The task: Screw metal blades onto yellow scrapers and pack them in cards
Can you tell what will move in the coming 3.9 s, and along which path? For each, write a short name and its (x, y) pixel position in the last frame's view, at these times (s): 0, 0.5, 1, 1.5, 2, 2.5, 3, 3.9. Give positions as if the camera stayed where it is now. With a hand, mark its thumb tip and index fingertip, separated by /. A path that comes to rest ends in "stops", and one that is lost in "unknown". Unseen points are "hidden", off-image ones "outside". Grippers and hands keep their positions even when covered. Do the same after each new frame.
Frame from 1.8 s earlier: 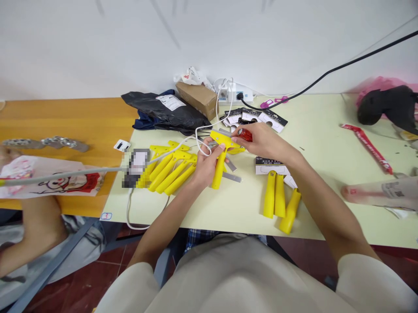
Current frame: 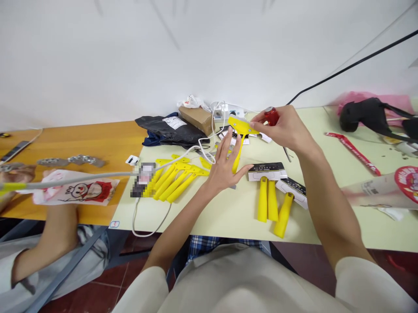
red-handled screwdriver: (272, 119) (268, 123) (258, 133) (317, 108) (275, 129) (269, 131) stops
yellow scraper with metal blade: (239, 142) (236, 138) (229, 142) (226, 165) (227, 173) stops
left hand: (251, 168)/(241, 137) (244, 153)/(249, 134) (237, 149)/(226, 130) (229, 159)/(226, 151) (231, 169)/(230, 160) stops
right hand: (252, 125)/(253, 128) (246, 129)/(250, 131) (234, 127)/(238, 140) (295, 84)/(288, 117) (279, 100)/(266, 132) (269, 105)/(261, 135) (261, 109)/(266, 139) (264, 106)/(272, 137)

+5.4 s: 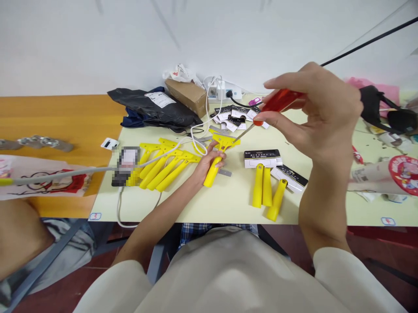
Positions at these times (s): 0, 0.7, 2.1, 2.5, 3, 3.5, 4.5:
red-handled screwdriver: (269, 110) (263, 113) (254, 109) (254, 110) (258, 109) (255, 109) (255, 114)
right hand: (259, 119)/(263, 81) (256, 124)/(258, 74) (252, 128)/(254, 70) (250, 127)/(255, 72) (250, 123)/(257, 68) (251, 130)/(256, 62) (247, 132)/(257, 86)

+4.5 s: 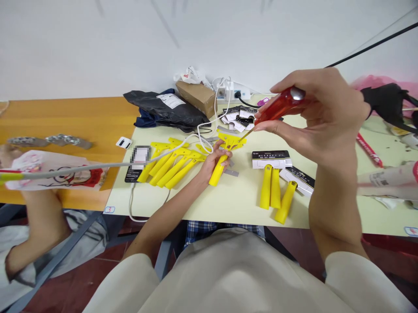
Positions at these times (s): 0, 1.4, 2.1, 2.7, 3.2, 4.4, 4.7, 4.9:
right hand: (258, 131)/(271, 84) (260, 126)/(275, 78) (261, 126)/(269, 70) (254, 134)/(261, 70) (254, 131)/(256, 96) (252, 130)/(251, 90) (247, 132)/(253, 104) (250, 135)/(249, 101)

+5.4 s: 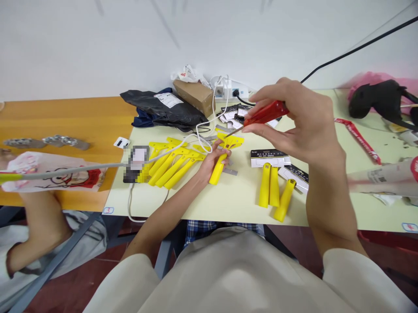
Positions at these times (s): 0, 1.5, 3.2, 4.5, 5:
red-handled screwdriver: (258, 117) (259, 114) (344, 65) (283, 111) (288, 112)
yellow scraper with metal blade: (222, 157) (224, 159) (225, 161) (236, 107) (225, 62)
black and white packaging card: hidden hidden (270, 116) (263, 126) (259, 131)
left hand: (226, 152)/(221, 143) (228, 153)/(222, 143) (228, 161)/(224, 147) (235, 100)/(234, 83) (235, 54)/(228, 45)
right hand: (249, 128)/(248, 102) (250, 128)/(249, 72) (326, 60)/(345, 2) (275, 118)/(284, 119) unknown

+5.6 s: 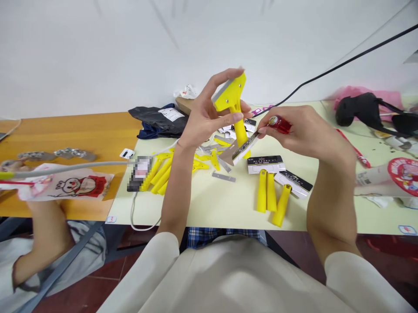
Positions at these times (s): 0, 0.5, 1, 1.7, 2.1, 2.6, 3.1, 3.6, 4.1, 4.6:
red-handled screwdriver: (282, 126) (290, 124) (298, 112) (279, 124) (312, 109) (303, 105) (303, 110) (301, 113) (295, 123) (258, 139)
yellow scraper with metal blade: (236, 111) (226, 107) (222, 93) (236, 121) (249, 136) (244, 132) (241, 132) (218, 127) (242, 144) (245, 189)
black and white packaging card: (243, 149) (246, 142) (249, 123) (239, 128) (253, 115) (253, 108) (251, 107) (211, 94) (260, 128) (249, 169)
left hand: (253, 106)/(241, 71) (232, 95)/(219, 67) (226, 92)/(209, 57) (243, 124)/(240, 121) (222, 84)/(236, 82) (250, 107)/(241, 90) (243, 104)/(237, 96) (226, 96)/(233, 94) (256, 101)/(247, 108) (240, 160)/(234, 158)
right hand: (259, 131)/(257, 134) (269, 125)/(264, 128) (277, 109)/(272, 106) (269, 127)/(255, 119) (281, 104)/(279, 102) (274, 104)/(276, 102) (270, 107)/(280, 114) (268, 111)/(269, 106) (260, 128)/(269, 125) (251, 145)/(256, 150)

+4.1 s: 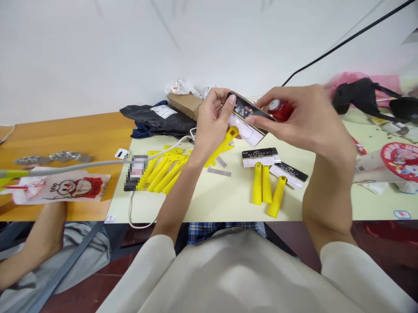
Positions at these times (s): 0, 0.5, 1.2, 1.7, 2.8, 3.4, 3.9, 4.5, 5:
red-handled screwdriver: (281, 110) (249, 131) (281, 218) (296, 202) (272, 208) (281, 208) (249, 173) (257, 157) (253, 150)
yellow scraper with metal blade: (230, 136) (239, 183) (242, 185) (264, 177) (264, 172) stops
black and white packaging card: (248, 119) (241, 162) (241, 166) (265, 158) (262, 155) stops
yellow scraper packed in card: (257, 175) (257, 175) (257, 175) (274, 176) stops
yellow scraper packed in card: (266, 177) (266, 177) (266, 177) (282, 174) stops
yellow scraper packed in card: (279, 189) (279, 189) (283, 190) (298, 179) stops
yellow scraper without blade: (175, 179) (175, 179) (175, 179) (175, 179) (175, 179) (180, 175) (188, 182) (222, 192) (217, 188)
left hand: (241, 91)/(234, 99) (233, 154)/(227, 153) (252, 236)/(254, 199) (269, 210)/(271, 188) (173, 172)/(170, 164) (182, 176)/(182, 170) (192, 184)/(198, 179) (253, 209)/(279, 219) (242, 191)/(264, 203)
right hand: (246, 119)/(256, 115) (242, 137)/(248, 142) (267, 209)/(269, 194) (286, 195)/(287, 184) (263, 198)/(264, 192) (330, 197)/(290, 195) (251, 192)/(249, 185) (236, 166)/(255, 166) (228, 165)/(243, 165)

